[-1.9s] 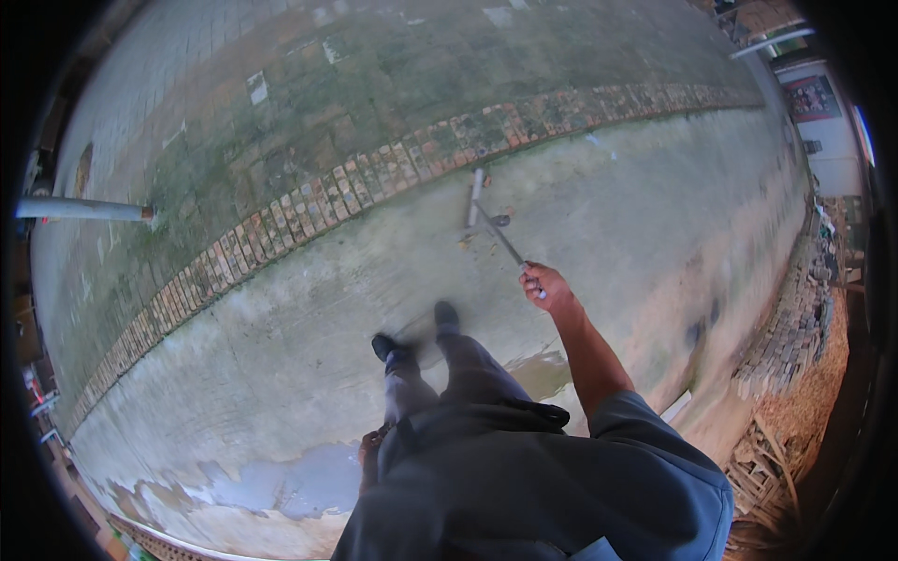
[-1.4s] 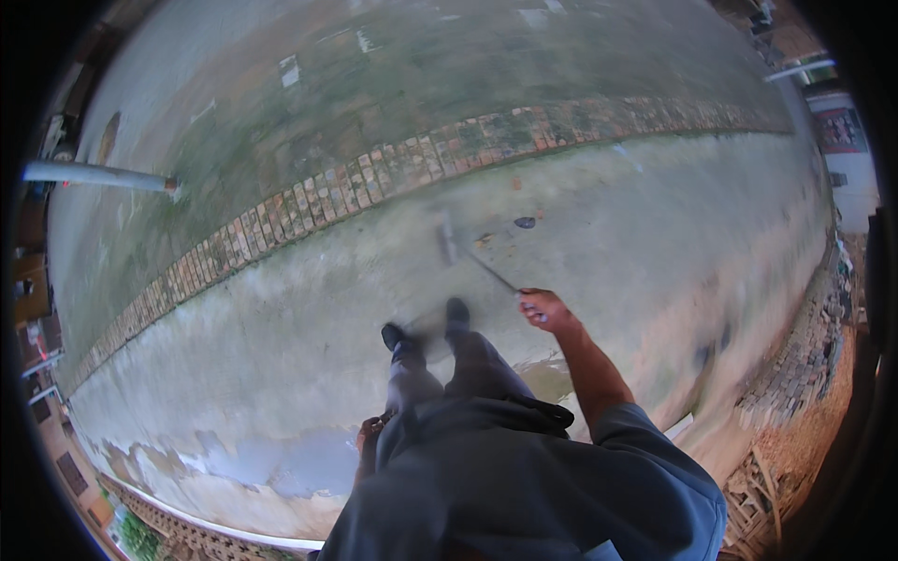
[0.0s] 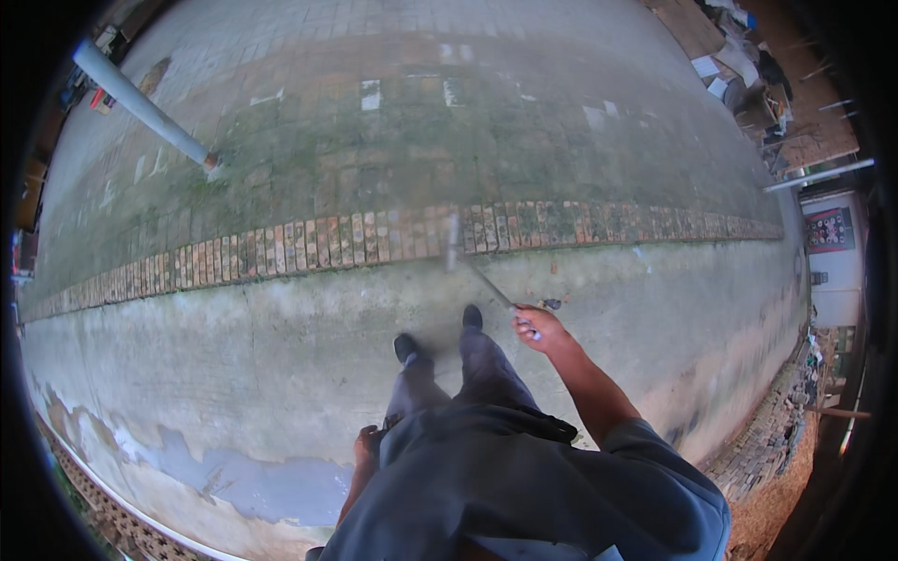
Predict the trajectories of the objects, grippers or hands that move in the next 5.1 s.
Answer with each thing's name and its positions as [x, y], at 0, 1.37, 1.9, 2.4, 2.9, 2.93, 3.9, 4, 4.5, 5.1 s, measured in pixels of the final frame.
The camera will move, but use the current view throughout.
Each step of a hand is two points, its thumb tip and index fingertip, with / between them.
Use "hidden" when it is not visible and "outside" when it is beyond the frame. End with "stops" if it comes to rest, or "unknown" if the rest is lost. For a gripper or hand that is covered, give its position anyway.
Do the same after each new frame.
long-handled broom: [471, 266] [525, 179] [460, 197] [559, 186] [445, 176] [445, 177] [462, 154] [434, 161] [438, 170] [480, 154]
left hand: [377, 430]/[375, 426] [395, 396]/[395, 396] [391, 396]/[392, 395] [393, 387]/[395, 383] [402, 397]/[397, 389] [401, 398]/[398, 390] [401, 393]/[395, 394] [399, 392]/[396, 392] [403, 401]/[405, 401] [401, 392]/[399, 387]
right hand: [517, 312]/[518, 311] [562, 224]/[562, 224] [504, 227]/[501, 229] [580, 226]/[579, 227] [487, 211]/[485, 213] [483, 212]/[482, 214] [507, 196]/[504, 196] [481, 196]/[479, 197] [479, 201]/[476, 202] [518, 183]/[515, 185]

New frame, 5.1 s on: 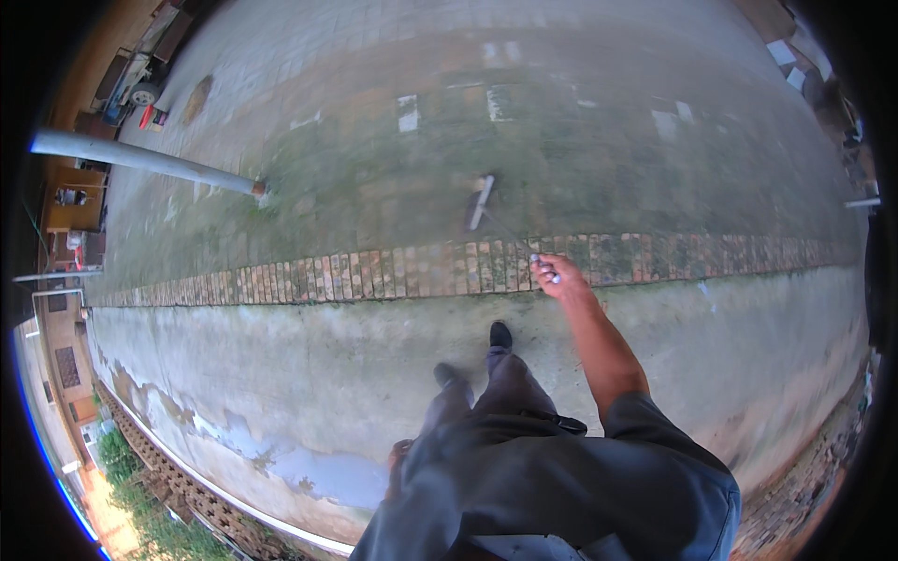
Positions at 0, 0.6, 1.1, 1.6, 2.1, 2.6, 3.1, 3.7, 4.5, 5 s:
long-handled broom: [497, 222] [484, 227] [544, 202] [423, 193] [507, 154] [396, 150] [493, 137] [456, 117] [507, 112] [406, 110]
left hand: [406, 447]/[408, 440] [401, 430]/[393, 419] [391, 389]/[386, 383] [379, 363]/[376, 360] [365, 334]/[366, 333] [363, 320]/[361, 320] [370, 313]/[363, 309] [370, 306]/[365, 301] [393, 299]/[386, 300] [389, 277]/[381, 281]
right hand: [539, 256]/[535, 259] [537, 274]/[534, 273] [572, 259]/[570, 256] [471, 227]/[470, 227] [535, 192]/[536, 196] [445, 183]/[447, 183] [532, 176]/[534, 177] [491, 159]/[494, 158] [537, 145]/[538, 144] [450, 131]/[451, 133]

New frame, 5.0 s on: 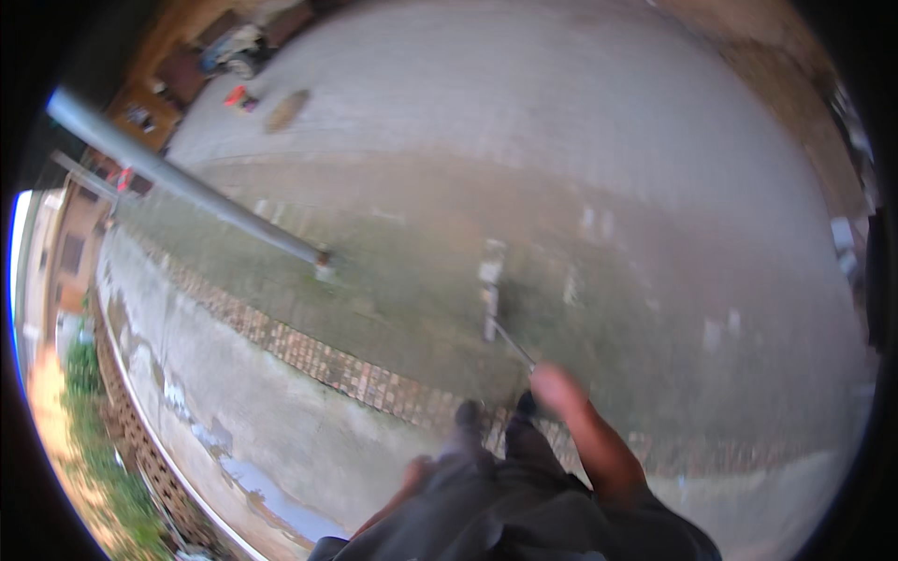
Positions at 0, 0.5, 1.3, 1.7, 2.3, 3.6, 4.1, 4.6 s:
long-handled broom: [504, 332] [546, 336] [542, 328] [600, 330] [520, 285] [542, 266] [630, 270] [540, 240]
small black handheld device: hidden [429, 473] hidden hidden hidden hidden [449, 376] [449, 381]
left hand: [438, 465]/[429, 459] [426, 477]/[420, 472] [416, 454]/[413, 451] [433, 424]/[428, 423] [426, 412]/[421, 412] [428, 390]/[424, 388] [441, 380]/[436, 377] [434, 383]/[435, 378]
right hand: [535, 375]/[535, 377] [574, 374]/[576, 375] [568, 364]/[568, 363] [611, 365]/[612, 370] [539, 327]/[543, 330] [563, 306]/[565, 307] [633, 307]/[635, 310] [562, 277]/[565, 280]

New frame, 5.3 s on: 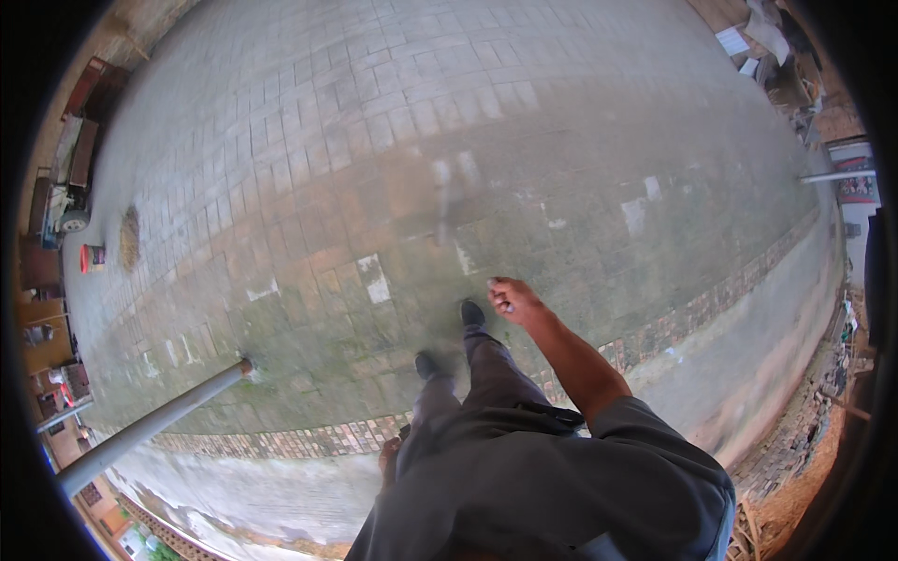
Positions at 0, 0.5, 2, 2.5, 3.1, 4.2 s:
long-handled broom: [457, 236] [467, 241] [418, 179] [367, 198] [452, 152] [453, 125]
small black handheld device: [404, 433] [405, 433] [366, 378] [355, 377] [377, 360] [368, 351]
left hand: [399, 441]/[395, 438] [394, 442]/[396, 435] [356, 390]/[352, 385] [348, 387]/[348, 385] [362, 375]/[359, 373] [368, 357]/[368, 355]
right hand: [495, 286]/[497, 287] [512, 276]/[518, 280] [451, 229]/[453, 233] [416, 227]/[421, 230] [490, 203]/[485, 206] [493, 170]/[493, 173]

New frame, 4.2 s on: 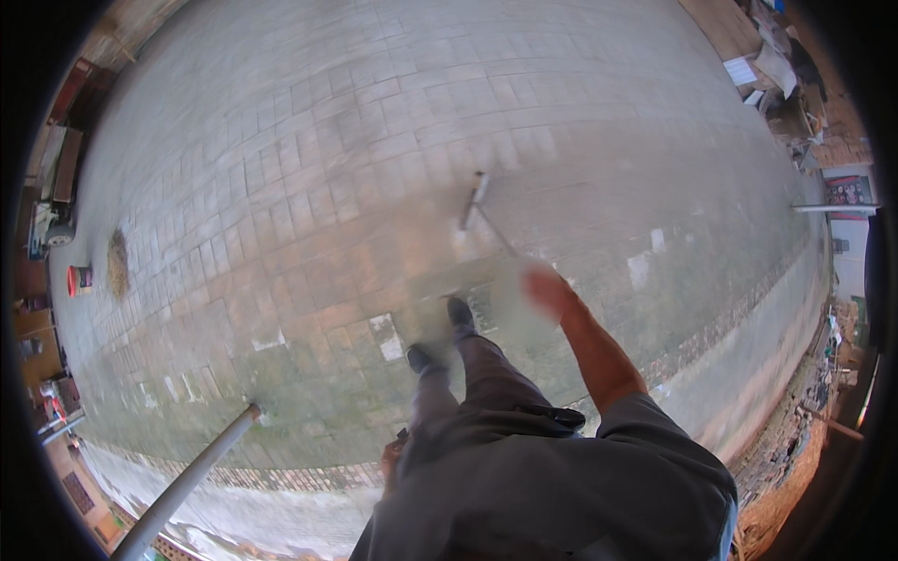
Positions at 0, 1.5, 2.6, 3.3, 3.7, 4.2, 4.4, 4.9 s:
long-handled broom: [488, 222] [363, 227] [405, 193] [330, 189] [394, 169] [400, 148] [379, 170] [489, 134]
small black handheld device: [403, 436] [364, 407] [352, 379] [361, 382] [364, 381] [363, 373] hidden hidden
left hand: [405, 444]/[402, 438] [358, 413]/[354, 410] [349, 388]/[345, 385] [358, 392]/[354, 388] [359, 390]/[356, 388] [360, 379]/[356, 379] [376, 371]/[369, 374] [361, 356]/[361, 362]
right hand: [529, 277]/[528, 281] [404, 257]/[410, 258] [454, 224]/[457, 229] [379, 216]/[384, 218] [446, 199]/[451, 205] [452, 190]/[454, 194] [440, 201]/[442, 208] [507, 176]/[511, 179]

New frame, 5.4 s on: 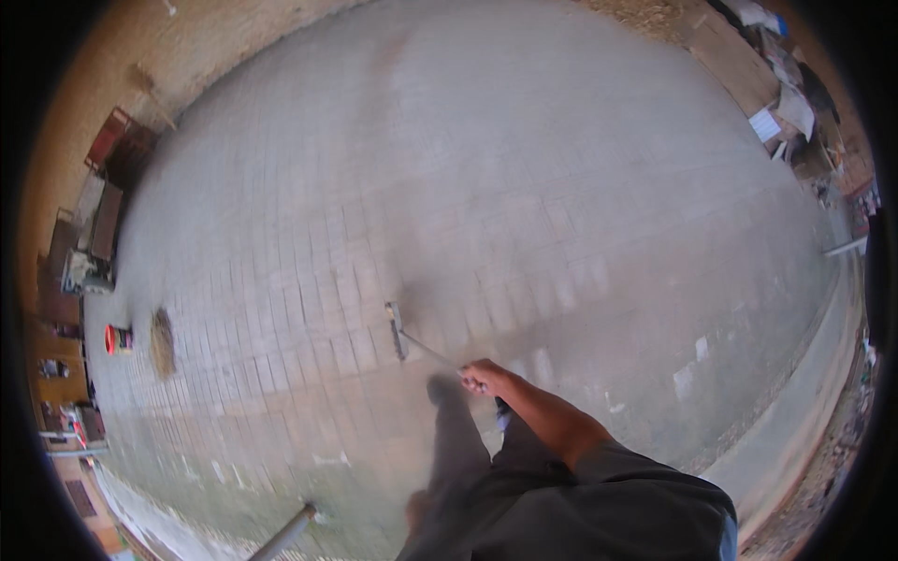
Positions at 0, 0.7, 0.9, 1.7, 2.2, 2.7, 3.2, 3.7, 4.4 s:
long-handled broom: [415, 342] [505, 292] [457, 297] [476, 271] [438, 290] [500, 258] [422, 280] [540, 237] [532, 242]
small black handheld device: hidden hidden [406, 467] [407, 466] [410, 460] [423, 449] [428, 460] [422, 441] [409, 424]
left hand: [432, 496]/[428, 499] [406, 479]/[402, 479] [402, 475]/[399, 474] [400, 472]/[395, 468] [410, 465]/[404, 463] [421, 456]/[417, 453] [422, 465]/[420, 464] [417, 445]/[417, 443] [408, 424]/[403, 422]
right hand: [463, 375]/[466, 377] [540, 335]/[541, 341] [505, 344]/[505, 346] [514, 306]/[518, 312] [498, 323]/[498, 326] [546, 302]/[543, 303] [471, 303]/[475, 305] [574, 277]/[571, 280] [571, 279]/[568, 280]

